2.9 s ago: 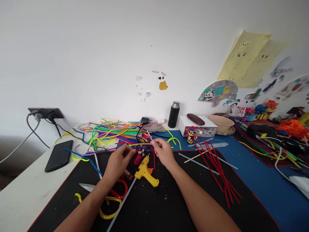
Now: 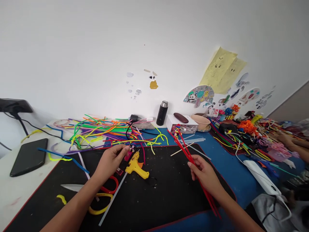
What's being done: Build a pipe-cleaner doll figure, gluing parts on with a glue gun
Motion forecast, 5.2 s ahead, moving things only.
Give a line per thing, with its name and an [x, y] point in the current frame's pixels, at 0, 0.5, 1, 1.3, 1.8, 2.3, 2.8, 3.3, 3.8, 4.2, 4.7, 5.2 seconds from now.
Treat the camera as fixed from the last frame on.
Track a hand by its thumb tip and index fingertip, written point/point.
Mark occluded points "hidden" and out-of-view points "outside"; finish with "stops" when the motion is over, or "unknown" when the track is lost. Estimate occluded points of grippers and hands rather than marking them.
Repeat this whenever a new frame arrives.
bunch of red pipe cleaners: [194, 169] [160, 131] [152, 128] stops
magenta pipe cleaner: [143, 151] [143, 151] [143, 151] [143, 151] [143, 151] [143, 151] [143, 151] [144, 151] [149, 134] [151, 123] [143, 127] [139, 136]
long pale yellow pipe cleaner: [135, 141] [135, 141] [135, 141] [135, 141] [135, 141] [135, 141] [135, 141] [135, 141] [134, 131] [132, 121] [139, 130] [139, 130]
left hand: [130, 147]/[128, 155] [129, 146]/[128, 154] [131, 149]/[130, 153] [130, 149]/[127, 153] [119, 144]/[118, 151] [118, 142]/[116, 150] [120, 144]/[120, 148] [122, 145]/[122, 150] [115, 140]/[115, 148] [114, 139]/[113, 148] [119, 140]/[116, 142] [117, 138]/[114, 139]
right hand: [188, 160]/[187, 160] [158, 130]/[157, 128] [151, 138]/[150, 139] [149, 138]/[148, 140] [147, 139]/[147, 140] [149, 137]/[148, 139] [145, 146]/[142, 148] [146, 149]/[142, 151] [155, 130]/[152, 133] [158, 115]/[153, 119] [157, 115]/[149, 121] [153, 123]/[147, 129]

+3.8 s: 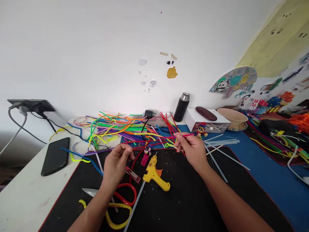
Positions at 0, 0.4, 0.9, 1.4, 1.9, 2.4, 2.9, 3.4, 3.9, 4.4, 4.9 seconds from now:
magenta pipe cleaner: [169, 137] [172, 126] [163, 132] [158, 141] [157, 141] [148, 146] [140, 147] [137, 134] [140, 139] stops
short yellow pipe cleaner piece: hidden hidden [139, 151] hidden hidden hidden hidden [117, 176] [117, 176] hidden hidden
long pale yellow pipe cleaner: [151, 134] [150, 123] [160, 143] stops
left hand: [131, 146]/[131, 154] [129, 145]/[129, 154] [135, 146]/[132, 147] [132, 145]/[130, 144] [130, 143]/[128, 145] [134, 148]/[132, 135] [137, 148]/[138, 151] [96, 136]/[95, 132] [133, 167]/[131, 163] [119, 167]/[120, 167] [143, 152]/[144, 148]
right hand: [178, 135]/[173, 137] [182, 117]/[175, 121] [183, 118]/[171, 125] [175, 127]/[167, 133] [177, 127]/[168, 133] [165, 134]/[157, 139] [159, 138]/[153, 141] [173, 128]/[167, 130] [168, 132]/[161, 133] [168, 132]/[162, 133] [167, 134]/[158, 136]

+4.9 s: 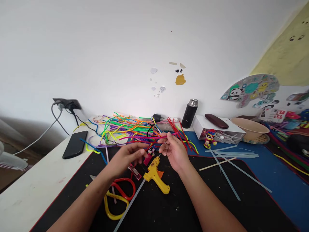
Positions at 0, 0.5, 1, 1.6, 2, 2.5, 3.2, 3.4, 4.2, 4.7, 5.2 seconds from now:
magenta pipe cleaner: [144, 137] [139, 143] [137, 142] [136, 142] [132, 138] [152, 146] [142, 143] [142, 145] [145, 147] [150, 152] [145, 147]
left hand: [146, 148]/[148, 146] [145, 144]/[147, 144] [138, 140]/[141, 141] [143, 143]/[144, 146] [136, 138]/[138, 145] [148, 151]/[149, 157] [139, 143]/[139, 145] [139, 142]/[139, 143] [143, 144]/[141, 148] [148, 153]/[147, 155] [146, 148]/[142, 148]
right hand: [170, 132]/[161, 135] [154, 140]/[148, 144] [153, 141]/[149, 141] [148, 145]/[147, 154] [145, 151]/[142, 153] [150, 150]/[146, 147] [151, 150]/[147, 150] [152, 149]/[148, 148] [150, 150]/[147, 150] [150, 152]/[145, 157] [150, 150]/[146, 146]

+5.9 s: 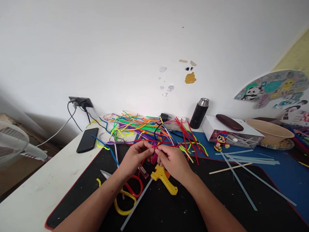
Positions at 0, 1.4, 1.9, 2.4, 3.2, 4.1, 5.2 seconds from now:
magenta pipe cleaner: [155, 147] [131, 146] [151, 148] [154, 146] [154, 147] [153, 147] [154, 151]
left hand: [156, 148]/[153, 150] [113, 127]/[113, 128] [148, 148]/[151, 132] [153, 150]/[158, 138] [153, 148]/[156, 149] [152, 150]/[153, 157] [156, 153]/[154, 160]
right hand: [156, 150]/[157, 160] [161, 143]/[157, 144] [156, 147]/[153, 146] [156, 147]/[153, 153] [155, 150]/[153, 155] [157, 147]/[154, 150] [155, 148]/[156, 155]

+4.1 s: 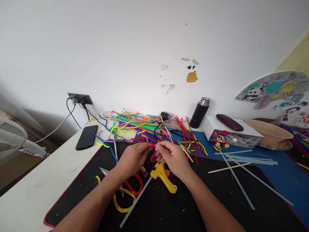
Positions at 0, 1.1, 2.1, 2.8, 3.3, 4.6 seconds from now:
right hand: [157, 145]/[154, 149] [155, 147]/[156, 153] [156, 147]/[156, 152] [157, 147]/[157, 155] [156, 147]/[156, 154] [158, 144]/[157, 150]

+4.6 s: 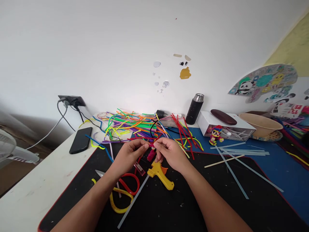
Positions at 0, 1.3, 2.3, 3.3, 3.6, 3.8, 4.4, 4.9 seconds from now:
magenta pipe cleaner: [152, 146] [159, 142] [162, 136] [155, 141] stops
left hand: [152, 145]/[150, 150] [152, 144]/[146, 149] [161, 136]/[156, 140] [155, 140]/[151, 146] stops
right hand: [153, 142]/[153, 148] [169, 131]/[167, 135] [166, 133]/[165, 137] [157, 140]/[157, 143] [156, 141]/[156, 142] [156, 140]/[156, 142] [157, 141]/[156, 144] [158, 140]/[157, 144]

